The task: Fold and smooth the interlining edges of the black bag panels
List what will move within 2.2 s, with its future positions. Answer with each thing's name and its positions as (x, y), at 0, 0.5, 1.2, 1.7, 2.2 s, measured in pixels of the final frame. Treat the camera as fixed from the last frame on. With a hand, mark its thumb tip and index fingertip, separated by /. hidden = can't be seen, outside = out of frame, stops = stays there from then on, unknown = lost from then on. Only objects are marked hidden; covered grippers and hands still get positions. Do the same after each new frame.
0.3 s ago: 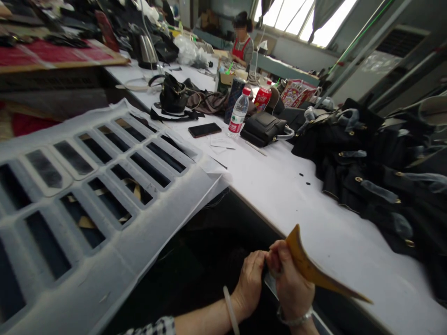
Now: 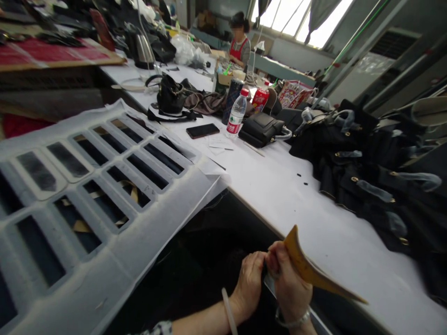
black bag panel with white-edged interlining: (270, 285) (312, 321) (312, 325) (309, 324) (308, 324)
yellow scraper tool: (363, 305) outside outside outside outside
left hand: (259, 254)/(273, 266) (275, 261)/(280, 260) stops

